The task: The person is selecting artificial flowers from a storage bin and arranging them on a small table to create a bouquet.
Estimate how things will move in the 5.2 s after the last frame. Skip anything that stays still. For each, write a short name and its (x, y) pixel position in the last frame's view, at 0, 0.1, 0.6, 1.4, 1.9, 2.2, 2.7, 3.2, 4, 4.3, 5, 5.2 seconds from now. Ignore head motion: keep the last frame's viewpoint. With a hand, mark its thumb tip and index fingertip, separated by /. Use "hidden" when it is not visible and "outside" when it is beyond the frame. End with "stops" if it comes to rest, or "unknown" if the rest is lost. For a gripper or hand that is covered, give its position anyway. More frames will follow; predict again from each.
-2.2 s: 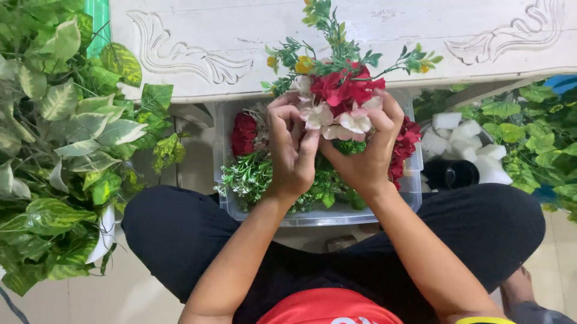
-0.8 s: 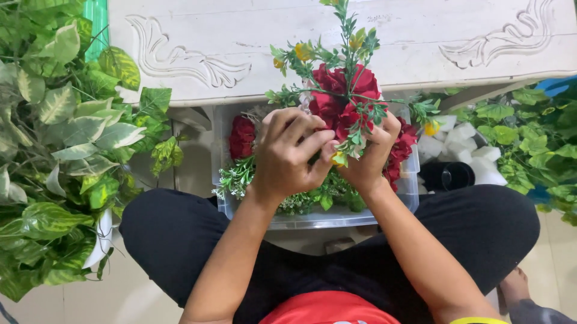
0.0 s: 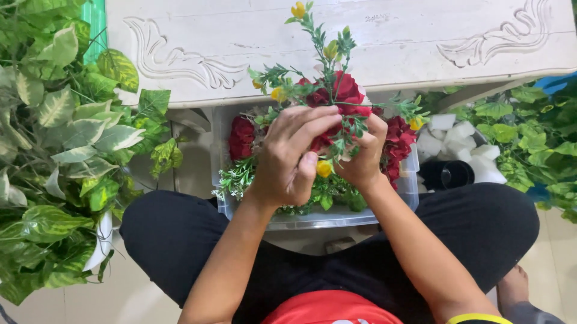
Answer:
red and white bouquet with yellow-budded sprigs: (334, 106) (333, 107) (343, 103) (348, 57) (344, 56) (302, 91) stops
left hand: (311, 153)/(346, 116) (328, 162)/(354, 123) (346, 163)/(357, 136) (375, 113)/(358, 67) (353, 118)/(325, 63) (301, 130)/(301, 128) (284, 155)/(270, 134) (297, 186)/(290, 169) (301, 201)/(302, 146) (282, 179)/(293, 143) (325, 182)/(330, 148) (323, 164)/(328, 139)
right hand: (319, 140)/(347, 129) (327, 139)/(344, 113) (323, 139)/(356, 126) (331, 108)/(353, 89) (347, 112)/(374, 96) (355, 125)/(350, 129) (321, 165)/(316, 151) (301, 168)/(284, 158) (309, 160)/(304, 152) (310, 216)/(292, 188) (333, 169)/(331, 162) (351, 143)/(350, 135)

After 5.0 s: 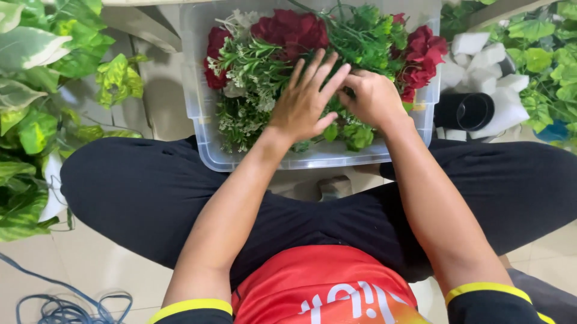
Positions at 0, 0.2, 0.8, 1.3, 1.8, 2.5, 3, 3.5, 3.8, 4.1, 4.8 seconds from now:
red hydrangea flower head: (423, 52) (423, 52) (365, 48) (338, 51) (237, 50) stops
red hydrangea flower head: hidden hidden (405, 96) (405, 96) (405, 96) (359, 78) (355, 92) (350, 106) (351, 80) (328, 85) (372, 91)
green sprigs with tiny white blossoms: hidden hidden hidden (394, 37) (394, 37) (374, 45) (353, 22) (333, 26) (333, 28) (322, 22) (341, 37)
left hand: (335, 113)/(346, 65) (335, 88)/(345, 52) (324, 102)/(320, 92) (312, 72)/(304, 74) (319, 90)/(307, 76) (340, 72)/(333, 49) (355, 90)/(343, 74) (343, 78)/(329, 66) (337, 73)/(327, 54) (346, 75)/(353, 46) (355, 111)/(342, 86)
right hand: (346, 97)/(344, 87) (376, 58)/(379, 43) (320, 155)/(318, 139) (348, 87)/(356, 55) (319, 131)/(300, 123) (335, 101)/(343, 90) (319, 123)/(321, 105) (344, 162)/(353, 110) (345, 111)/(344, 84) (319, 116)/(313, 106) (358, 87)/(368, 70)

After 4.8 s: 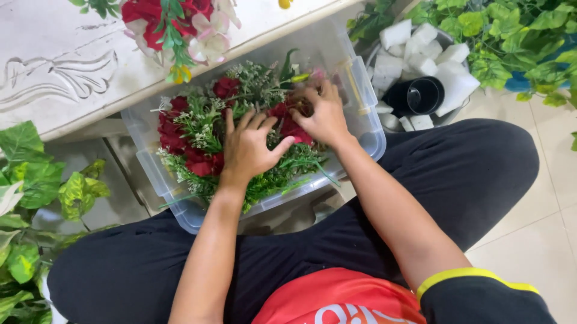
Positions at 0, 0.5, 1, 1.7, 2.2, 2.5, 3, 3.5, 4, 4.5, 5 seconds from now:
red and white bouquet with yellow-budded sprigs: (176, 22) (176, 22) (176, 22) (176, 22) (176, 22) (176, 22) (176, 22) (176, 22) (176, 22) outside outside
pink artificial flower: (316, 79) (316, 79) (316, 79) (307, 79) (303, 68) (307, 56) (260, 47) (262, 90) (289, 40) outside outside
red hydrangea flower head: (292, 124) (286, 167) (301, 141) stops
left hand: (294, 140)/(276, 121) (302, 123)/(287, 92) (302, 127)/(285, 120) (303, 139)/(287, 120) (288, 101)/(285, 79) (267, 73)/(265, 46) (239, 95)/(243, 99) (227, 109)/(237, 105) (207, 100)/(206, 84) (207, 3)/outside (196, 20)/(191, 9)
right hand: (293, 114)/(296, 96) (289, 148)/(288, 121) (293, 141)/(286, 127) (299, 103)/(300, 91) (319, 56)/(308, 60) (320, 29)/(315, 40) (307, 48)/(293, 4) (272, 97)/(278, 101) (278, 62)/(276, 63) outside outside

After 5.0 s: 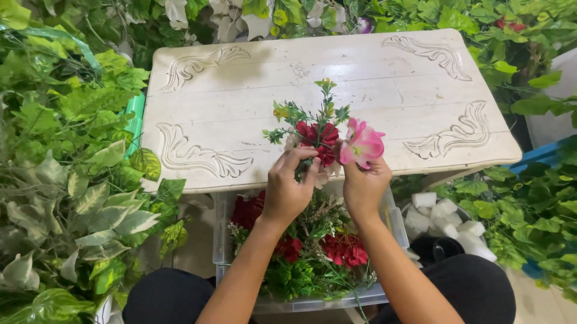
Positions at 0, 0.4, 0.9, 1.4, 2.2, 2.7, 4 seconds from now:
pink artificial flower: (362, 144) (371, 138) (337, 147) (334, 144) (334, 138) (330, 136) (370, 131)
left hand: (319, 160)/(319, 155) (316, 157)/(317, 152) (315, 155)/(318, 150) (316, 153)/(317, 148) (318, 153)/(317, 147) (320, 153)/(317, 147) (323, 157)/(326, 132)
right hand: (343, 145)/(347, 144) (352, 137)/(349, 138) (327, 152)/(331, 153) (320, 149)/(328, 152) (323, 148)/(330, 147) (320, 147)/(327, 150) (348, 147)/(344, 147)

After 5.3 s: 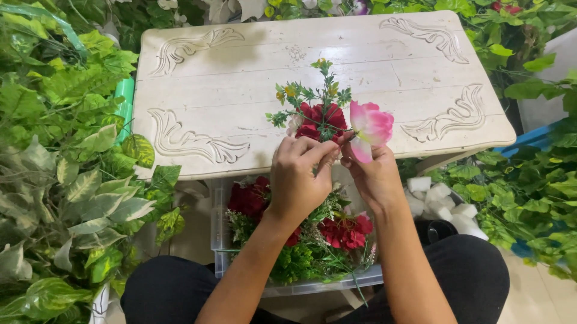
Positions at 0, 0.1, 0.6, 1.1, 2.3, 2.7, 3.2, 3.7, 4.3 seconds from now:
red and white bouquet with yellow-budded sprigs: (321, 121) (321, 121) (321, 121) (321, 121) (321, 121) (321, 121) (318, 116) (316, 117) (312, 112)
pink artificial flower: (370, 127) (368, 126) (348, 137) (366, 157) (391, 156) (377, 154) (340, 150) (334, 144) (329, 138)
left hand: (336, 150)/(336, 150) (336, 150)/(337, 151) (357, 160)/(340, 128) (361, 172)/(353, 155) (341, 165)/(344, 163) (334, 155)/(338, 153) (322, 151)/(325, 124) (311, 155)/(322, 132) (308, 147)/(317, 131)
right hand: (345, 141)/(344, 140) (345, 141)/(344, 140) (342, 157)/(346, 156) (356, 163)/(357, 164) (366, 159)/(384, 135) (353, 159)/(363, 145) (339, 142)/(339, 136) (335, 139)/(333, 134) (338, 143)/(333, 127)

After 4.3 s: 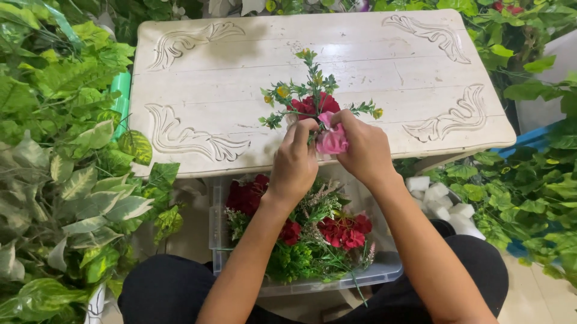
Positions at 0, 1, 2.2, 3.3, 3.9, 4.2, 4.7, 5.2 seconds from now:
red and white bouquet with yellow-budded sprigs: (315, 109) (314, 110) (322, 120) (322, 120) (322, 120) (322, 120) (319, 121) (318, 130)
pink artificial flower: (331, 136) (328, 131) (387, 144) (389, 169) (390, 173) (388, 166) (382, 134) (384, 132)
left hand: (309, 144)/(319, 128) (305, 145)/(317, 126) (315, 141)/(316, 112) (346, 155)/(344, 159) (347, 158)/(347, 169) (345, 153)/(348, 160) (329, 141)/(322, 123) (294, 135)/(306, 128)
right hand: (340, 140)/(335, 124) (340, 139)/(332, 115) (358, 142)/(379, 137) (344, 164)/(371, 155) (359, 168)/(392, 158) (350, 163)/(372, 153) (371, 133)/(379, 122) (369, 128)/(377, 120)

